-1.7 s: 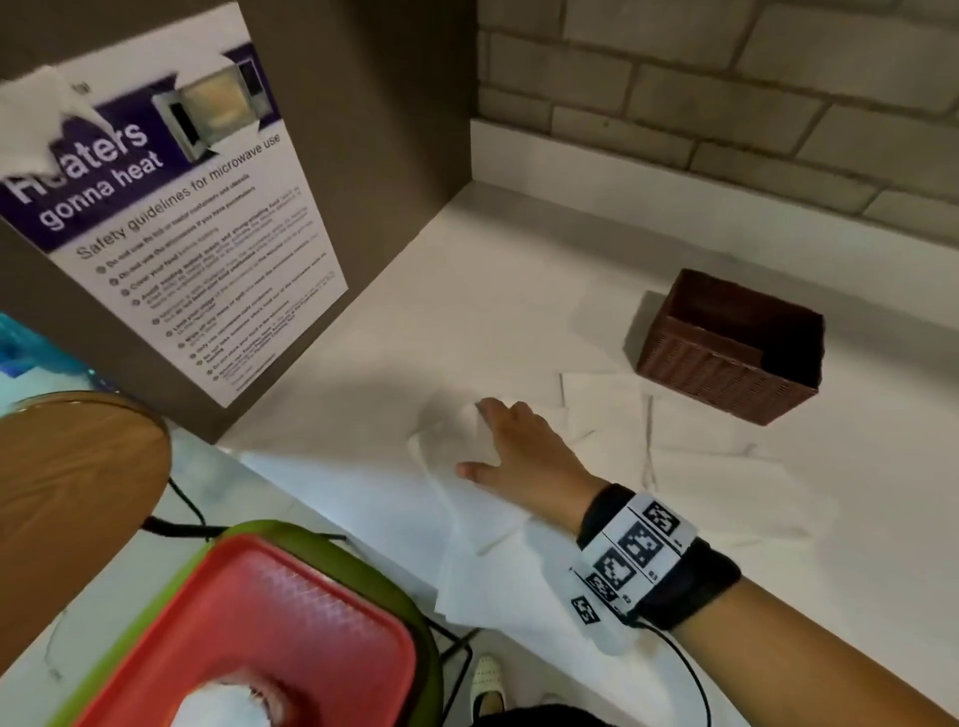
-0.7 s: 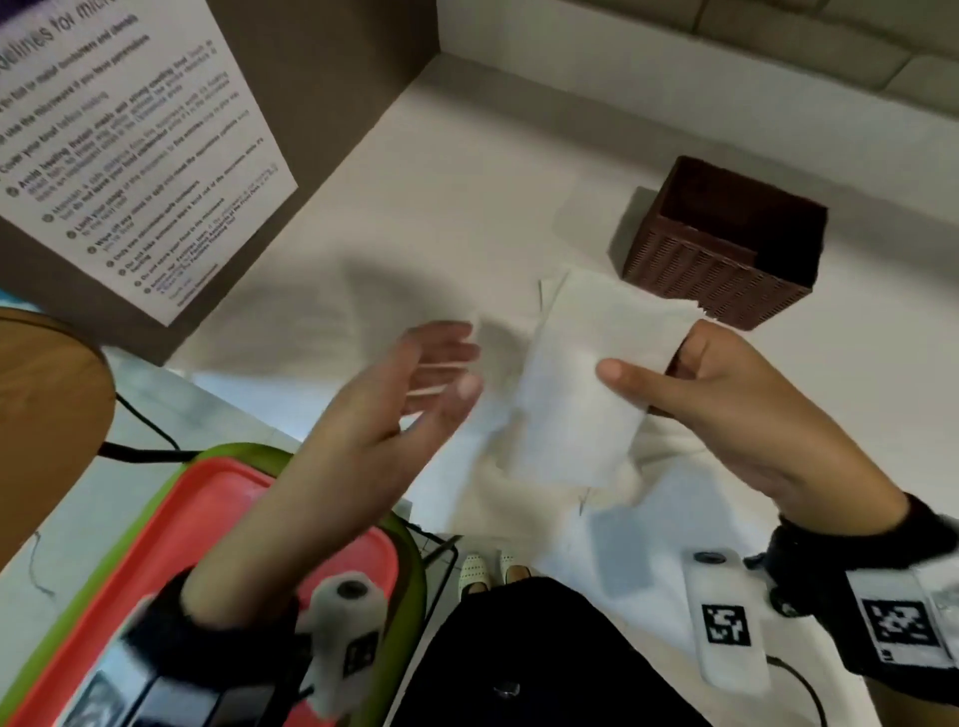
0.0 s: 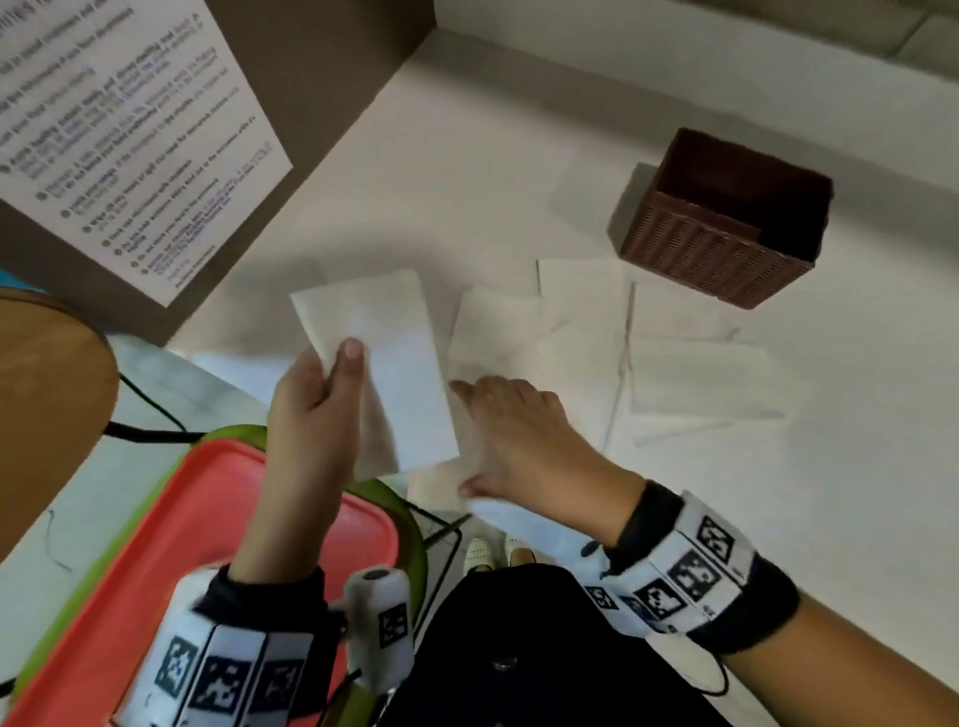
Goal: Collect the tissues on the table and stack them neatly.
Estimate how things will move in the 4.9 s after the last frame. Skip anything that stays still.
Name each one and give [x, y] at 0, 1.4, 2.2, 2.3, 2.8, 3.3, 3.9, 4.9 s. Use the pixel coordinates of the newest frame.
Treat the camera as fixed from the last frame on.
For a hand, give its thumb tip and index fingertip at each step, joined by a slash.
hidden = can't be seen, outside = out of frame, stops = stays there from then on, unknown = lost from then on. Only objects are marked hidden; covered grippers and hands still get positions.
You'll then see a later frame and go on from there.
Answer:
stack of white tissues: [381, 372] [503, 388] [496, 380] [478, 377] [430, 395] [505, 389] [609, 442] [481, 367]
white folded tissue: [749, 420] [749, 420] [838, 519] [751, 544] [642, 561] [666, 513] hidden hidden
left hand: [352, 337]/[372, 359] [492, 339]/[503, 340] [488, 338]/[493, 338] [471, 334]/[476, 330] [413, 353]/[422, 362] [507, 352]/[511, 355] [613, 375]/[618, 377] [473, 324]/[477, 311]
right hand: [457, 490]/[454, 384] [728, 429]/[806, 411] [820, 529]/[818, 500] [750, 551]/[734, 526] [637, 545]/[589, 512] [683, 485]/[666, 470] [600, 356]/[601, 339] [702, 370]/[727, 319]

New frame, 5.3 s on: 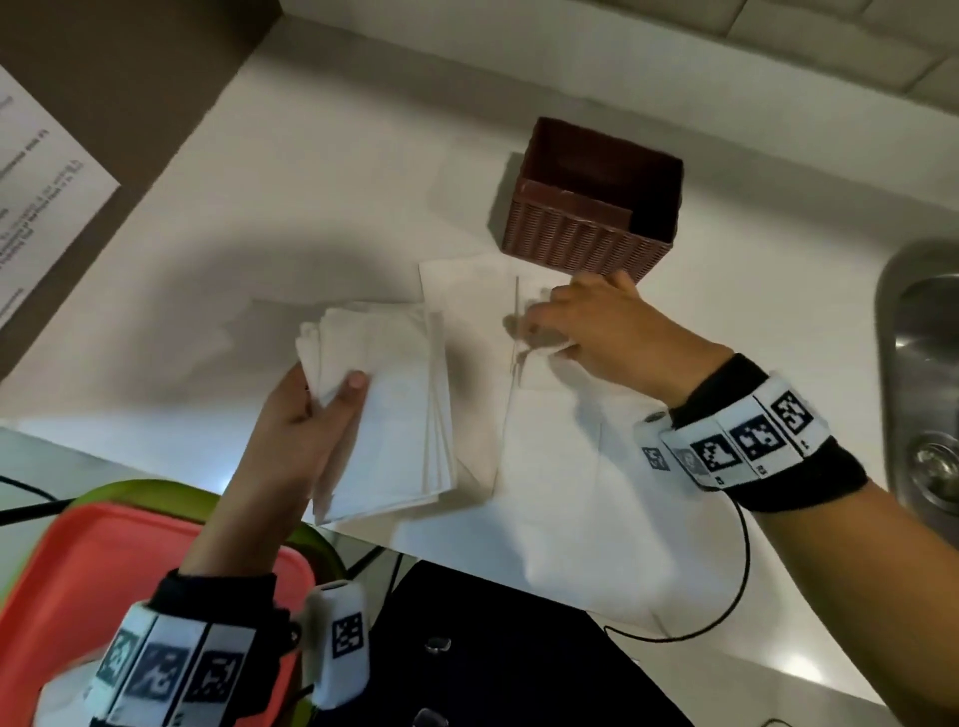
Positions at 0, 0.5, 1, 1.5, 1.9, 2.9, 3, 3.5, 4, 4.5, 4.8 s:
stack of white tissues: [382, 408] [349, 404] [326, 428] [305, 437] [280, 449] [264, 377] [352, 365] [482, 473] [391, 429] [378, 439] [365, 442]
white folded tissue: [557, 375] [537, 449] [541, 444] [459, 419] [463, 425] [346, 411] [375, 460] hidden hidden hidden hidden
white folded tissue: hidden hidden hidden hidden hidden hidden hidden [644, 373] [614, 397] [561, 343] [556, 345]
left hand: [359, 369]/[365, 350] [320, 369]/[326, 350] [293, 389]/[300, 374] [267, 403]/[276, 393] [242, 415]/[247, 407] [241, 355]/[241, 342] [337, 352]/[346, 354] [520, 399]/[501, 361] [379, 376]/[381, 364] [362, 382]/[361, 373] [348, 389]/[351, 381]
right hand: [558, 342]/[515, 322] [565, 398]/[545, 392] [526, 439]/[531, 362] [457, 398]/[410, 358] [450, 399]/[439, 371] [405, 421]/[413, 373] [413, 436]/[409, 386] [472, 366]/[484, 339] [612, 367]/[637, 336] [538, 322]/[536, 274] [531, 327]/[538, 274]

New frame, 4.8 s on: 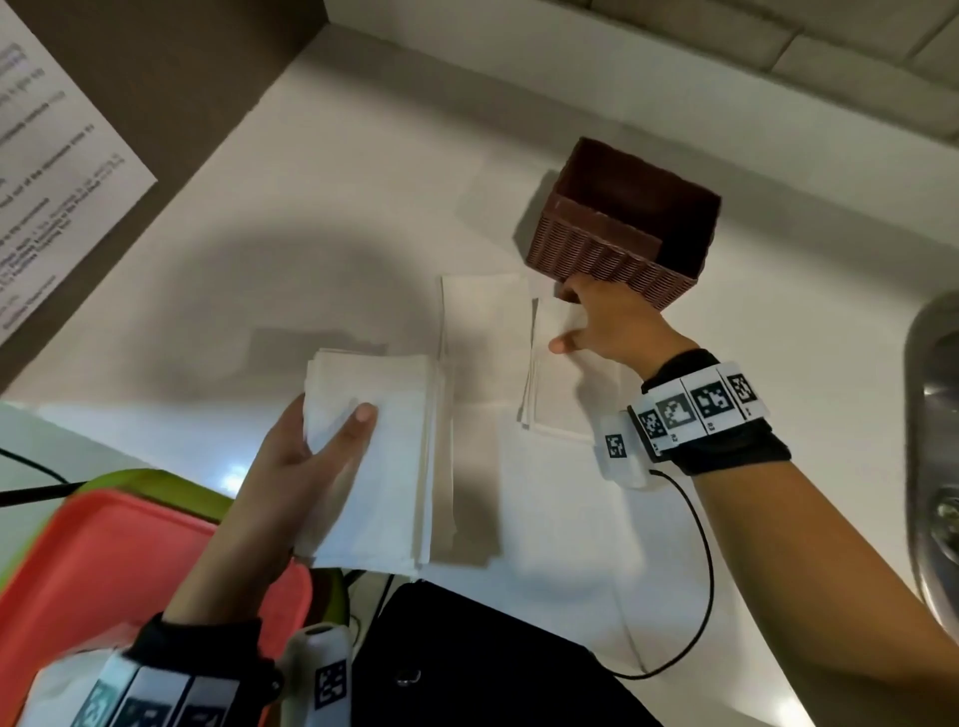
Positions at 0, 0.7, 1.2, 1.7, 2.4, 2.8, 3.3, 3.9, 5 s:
stack of white tissues: [375, 457] [406, 440] [380, 439] [312, 480] [351, 390] [490, 420] [456, 389] [485, 346] [459, 383]
white folded tissue: [574, 372] [804, 338] [695, 407] [486, 346] [507, 391] hidden hidden hidden hidden
left hand: [363, 403]/[365, 393] [400, 387]/[404, 367] [363, 385]/[364, 373] [296, 429]/[296, 430] [345, 364]/[326, 345] [459, 366]/[477, 362] [438, 330]/[422, 312] [513, 387]/[455, 324] [411, 292]/[411, 295]
right hand: [548, 349]/[559, 297] [804, 314]/[860, 240] [674, 360]/[673, 350] [458, 313]/[459, 272] [516, 389]/[527, 366] [471, 352]/[490, 355] [458, 286]/[524, 230] [550, 324]/[509, 319] [490, 391]/[491, 370]

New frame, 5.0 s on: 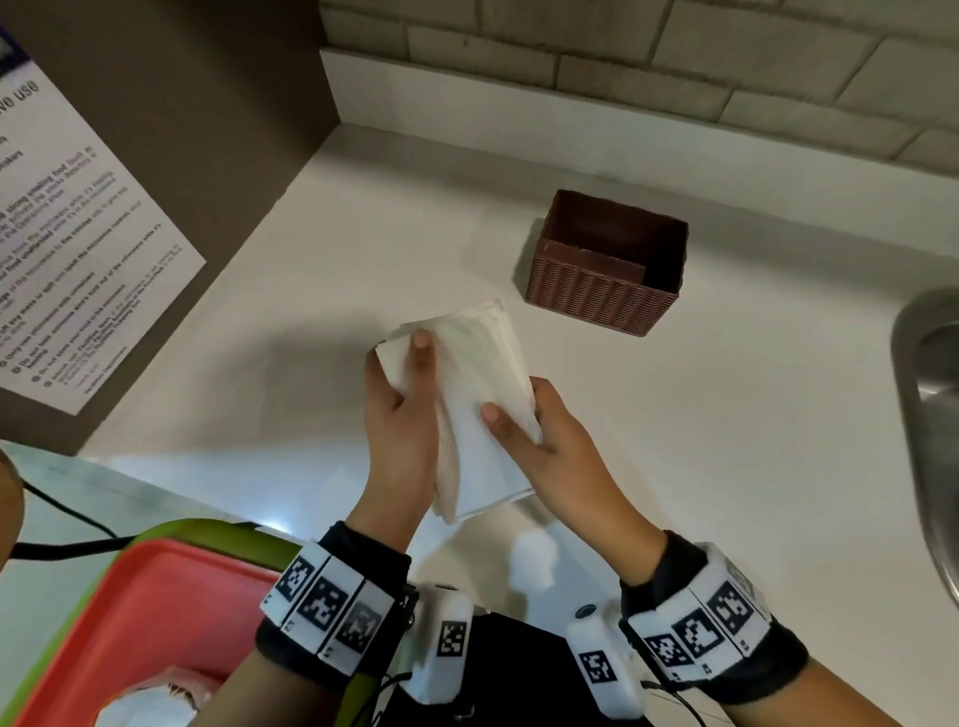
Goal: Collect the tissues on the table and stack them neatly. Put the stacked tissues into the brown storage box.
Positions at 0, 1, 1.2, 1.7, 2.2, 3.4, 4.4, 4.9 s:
stack of white tissues: [468, 405] [504, 388] [495, 365] [475, 393] [517, 410] [636, 194] [616, 251] [611, 255]
left hand: [422, 330]/[422, 334] [527, 403]/[478, 356] [511, 380]/[480, 351] [459, 345]/[439, 338] [462, 363]/[423, 331] [577, 170]/[593, 162] [581, 240]/[576, 255] [590, 247]/[580, 267]
right hand: [494, 406]/[496, 392] [505, 404]/[542, 353] [510, 382]/[517, 357] [502, 403]/[501, 392] [560, 347]/[571, 343] [707, 206]/[701, 176] [640, 260]/[635, 242] [630, 267]/[614, 243]

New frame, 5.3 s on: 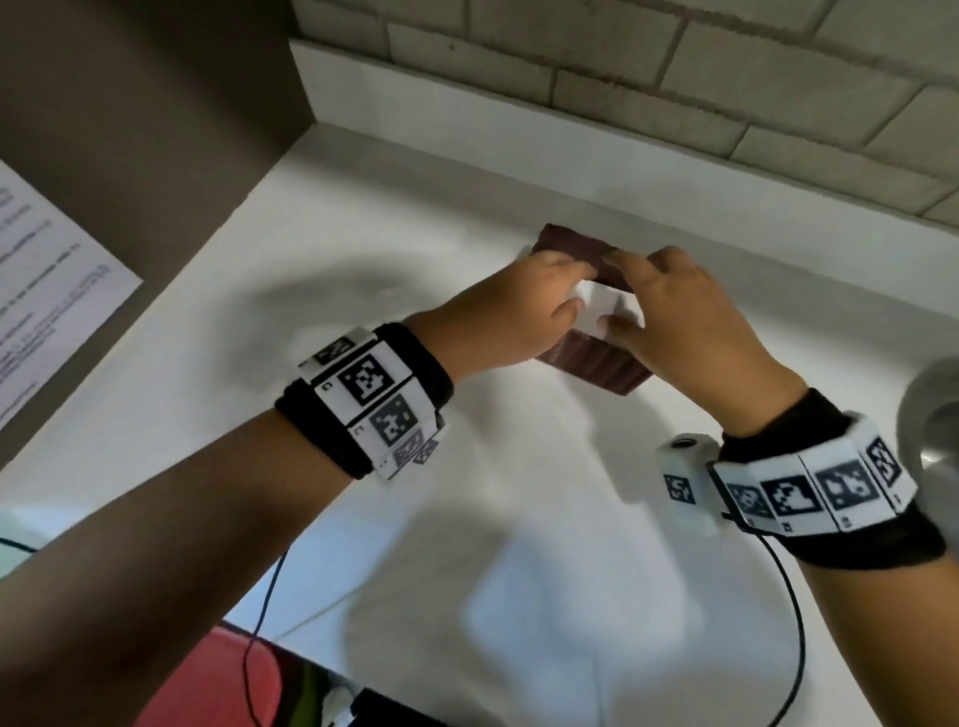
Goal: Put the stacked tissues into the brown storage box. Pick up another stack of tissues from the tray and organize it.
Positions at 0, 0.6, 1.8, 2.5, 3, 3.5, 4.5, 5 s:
stack of white tissues: [602, 307] [543, 336] stops
left hand: [573, 298]/[587, 274] [399, 476]/[408, 431] outside outside outside outside outside outside
right hand: [603, 322]/[612, 261] [486, 411]/[470, 345] outside outside outside outside outside outside

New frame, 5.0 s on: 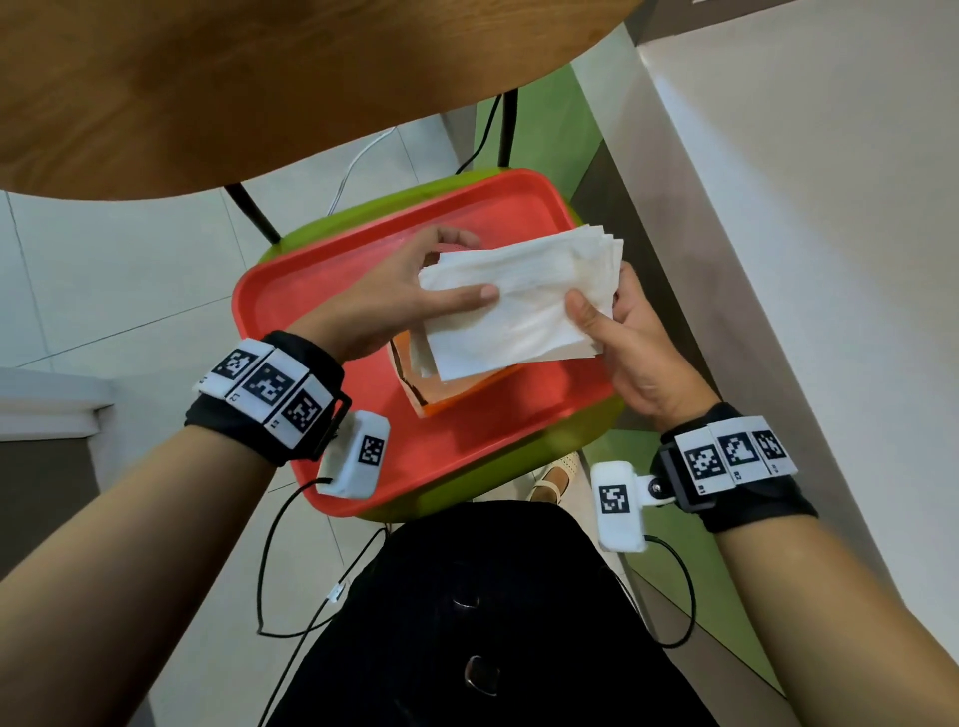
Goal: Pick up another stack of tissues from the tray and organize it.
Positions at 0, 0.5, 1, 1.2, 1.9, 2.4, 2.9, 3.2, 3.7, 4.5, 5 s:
thick stack of white tissues: [518, 303] [576, 310] outside outside outside outside outside outside outside outside outside
left hand: [491, 291]/[481, 250] [559, 288]/[542, 216] [872, 230]/[853, 235] outside outside outside outside outside outside outside outside
right hand: [566, 303]/[573, 261] [627, 304]/[613, 277] outside outside outside outside outside outside outside outside outside

